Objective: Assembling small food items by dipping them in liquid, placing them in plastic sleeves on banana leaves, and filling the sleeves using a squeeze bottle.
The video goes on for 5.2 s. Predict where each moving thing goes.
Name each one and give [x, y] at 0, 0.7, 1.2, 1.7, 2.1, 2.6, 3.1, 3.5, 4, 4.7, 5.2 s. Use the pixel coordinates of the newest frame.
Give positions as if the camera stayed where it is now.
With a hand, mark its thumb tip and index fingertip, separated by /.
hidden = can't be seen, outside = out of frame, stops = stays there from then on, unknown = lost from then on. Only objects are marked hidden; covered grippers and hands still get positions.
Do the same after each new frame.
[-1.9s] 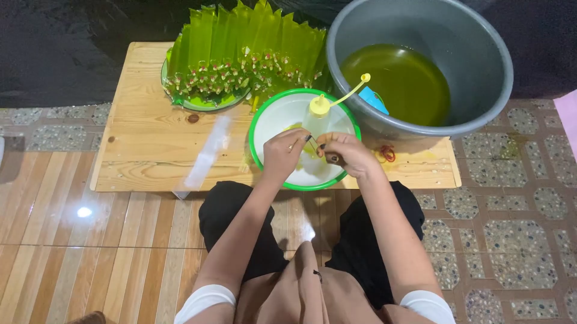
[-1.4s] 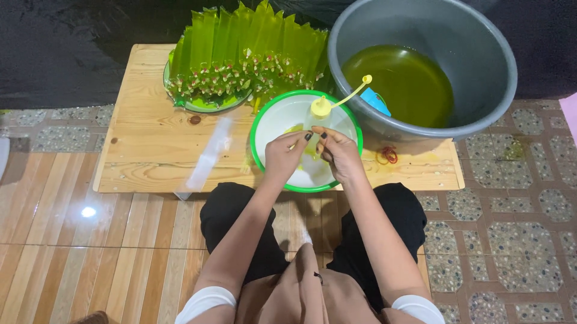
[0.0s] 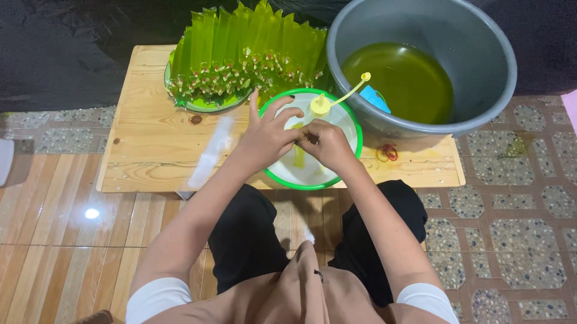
plastic sleeve of yellow-green liquid: [299, 155] [299, 154] [299, 152] [296, 155] [296, 154] [294, 149] [293, 135] [320, 152] [301, 134] [296, 163] [314, 175]
red rubber band: hidden [297, 141] [293, 141] [302, 139] [309, 138] [318, 133] [296, 137] hidden hidden [311, 133] [309, 140]
left hand: [295, 135]/[296, 137] [283, 150]/[285, 154] [287, 135]/[294, 124] [302, 148]/[303, 140] [297, 142]/[301, 139] [295, 125]/[286, 133] [293, 109]/[283, 115] [302, 126]/[294, 138] [301, 118]/[293, 124] [296, 121]/[292, 131] [297, 114]/[299, 126]
right hand: [303, 142]/[301, 138] [307, 140]/[307, 136] [308, 140]/[307, 137] [307, 137]/[294, 139] [320, 137]/[317, 135] [360, 138]/[352, 137] [294, 179]/[295, 158] [279, 148]/[278, 144] [318, 157]/[312, 156] [325, 139]/[327, 144] [291, 148]/[297, 146]

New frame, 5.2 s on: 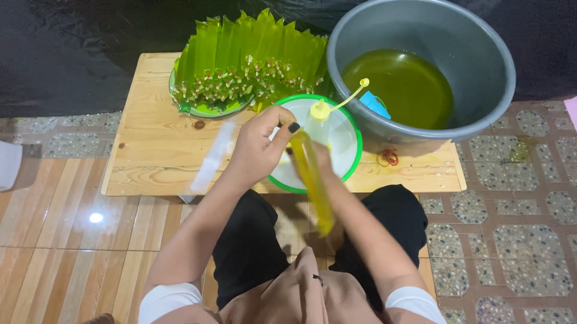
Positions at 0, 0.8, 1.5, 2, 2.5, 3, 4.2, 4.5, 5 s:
plastic sleeve of yellow-green liquid: [312, 180] [296, 166] [298, 168] [300, 168] [293, 172] [287, 170] [292, 178] [291, 174] [287, 177]
left hand: [295, 121]/[296, 133] [296, 143]/[294, 149] [297, 154]/[295, 158] [297, 157]/[297, 161] [291, 160]/[289, 159] [285, 155]/[285, 154] [297, 171]/[290, 150] [299, 167]/[291, 151] [283, 164]/[286, 160]
right hand: [291, 153]/[297, 151] [314, 163]/[315, 167] [313, 171]/[320, 155] [312, 160]/[332, 127] [297, 168]/[319, 117] [290, 165]/[291, 121] [300, 163]/[297, 161] [298, 155]/[283, 158] [301, 166]/[301, 167]

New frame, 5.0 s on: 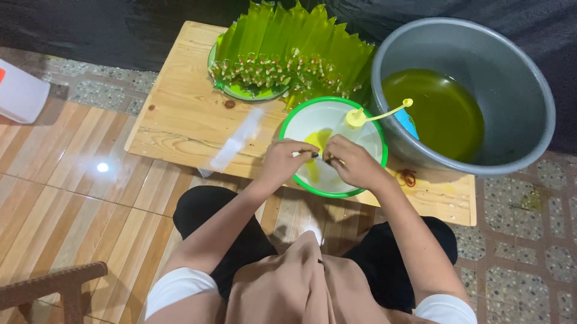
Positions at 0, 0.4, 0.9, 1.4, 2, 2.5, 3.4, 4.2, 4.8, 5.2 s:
left hand: [311, 154]/[315, 151] [308, 149]/[310, 147] [308, 152]/[309, 153] [313, 154]/[320, 150] [315, 144]/[317, 143] [312, 156]/[318, 158] [323, 165]/[324, 153] [316, 145]/[317, 146] [317, 153]/[317, 153] [317, 154]/[319, 154]
right hand: [330, 160]/[329, 161] [335, 162]/[326, 151] [328, 154]/[334, 131] [318, 164]/[349, 118] [319, 153]/[324, 135] [325, 147]/[327, 145] [327, 151]/[318, 155] [335, 164]/[339, 151] [327, 158]/[361, 124] [327, 158]/[352, 120]

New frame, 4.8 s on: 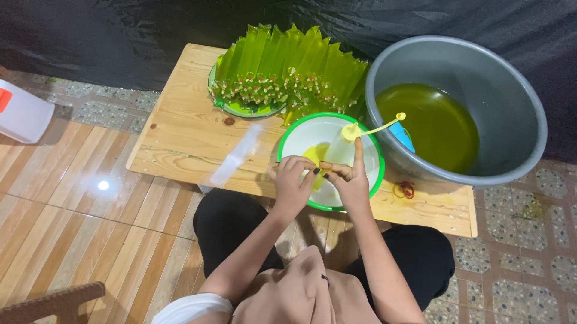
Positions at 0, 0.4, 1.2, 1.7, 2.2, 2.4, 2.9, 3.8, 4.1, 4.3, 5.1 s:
plastic sleeve of yellow-green liquid: [318, 180] [318, 182] [321, 177] [324, 174] [319, 177] [320, 177] [318, 176] [281, 132] [275, 70] [282, 61] hidden
left hand: [316, 169]/[316, 170] [316, 170]/[318, 170] [319, 166]/[321, 160] [325, 172]/[323, 162] [315, 167]/[317, 162] [313, 166]/[314, 161] [314, 177]/[313, 159] [273, 145]/[264, 128] [283, 76]/[274, 62] [289, 68]/[280, 55] [299, 97]/[296, 75]
right hand: [326, 174]/[358, 141] [326, 174]/[349, 137] [331, 167]/[344, 135] [336, 164]/[342, 141] [340, 181]/[334, 161] [346, 193]/[335, 181] [391, 189]/[393, 172] [412, 159]/[428, 160] [414, 164]/[429, 160] [412, 165]/[428, 160] [409, 154]/[427, 148]

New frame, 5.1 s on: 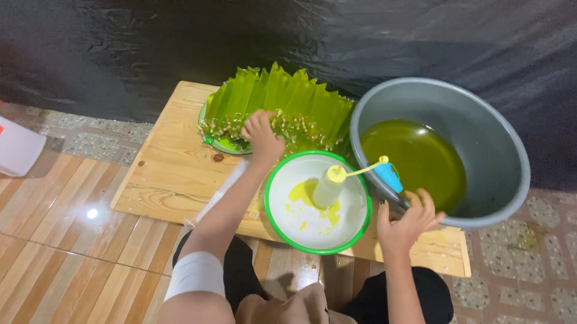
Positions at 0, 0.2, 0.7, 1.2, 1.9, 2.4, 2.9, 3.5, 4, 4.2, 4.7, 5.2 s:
translucent squeeze bottle: [328, 190] [327, 192] [315, 195] [311, 202] [302, 195] stops
yellow nozzle cap with strap: [336, 174] [336, 175] [321, 181] [316, 188] [320, 193] [325, 214] stops
blue plastic cup: [389, 177] [389, 177] [389, 177] [389, 177] [389, 177] [389, 177] [385, 180] [382, 168] [378, 174] [383, 164] [362, 153] [329, 172]
left hand: [280, 137]/[276, 117] [314, 184]/[313, 163] [333, 194]/[318, 178] [324, 201]/[315, 181] [306, 207]/[304, 178] [306, 209]/[298, 178] [293, 209]/[280, 182] [288, 208]/[284, 189] [289, 208]/[284, 190] [291, 207]/[285, 190] [299, 209]/[289, 189] [299, 211]/[287, 186]
right hand: [385, 199]/[402, 194] [339, 191]/[351, 184] [313, 177]/[330, 181] [313, 196]/[329, 176] [333, 192]/[324, 192] [328, 214]/[327, 209] [387, 182]/[381, 159] [385, 179]/[387, 173] [406, 183]/[400, 171] [403, 173]/[405, 174] [388, 168]/[391, 167] [346, 186]/[352, 180]

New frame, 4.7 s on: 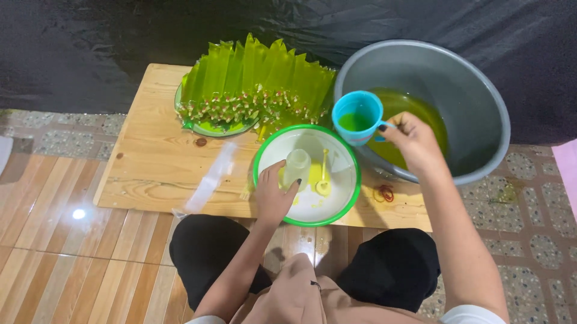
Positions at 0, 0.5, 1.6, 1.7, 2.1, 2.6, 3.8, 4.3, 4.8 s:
blue plastic cup: [357, 118] [322, 142] [320, 132] [319, 131] [311, 135] [425, 129] [378, 121] [338, 136] [321, 145]
left hand: [297, 183]/[285, 164] [298, 184]/[282, 161] [298, 187]/[281, 160] [298, 187]/[281, 160] [298, 188]/[283, 163] [298, 189]/[285, 166] [297, 187]/[285, 165] [278, 179]/[276, 159] [273, 190]/[272, 161]
right hand: [383, 130]/[386, 129] [343, 153]/[349, 146] [338, 146]/[339, 144] [335, 148]/[337, 145] [325, 161]/[328, 162] [436, 137]/[441, 135] [406, 131]/[405, 131] [376, 144]/[376, 141] [355, 157]/[356, 154]

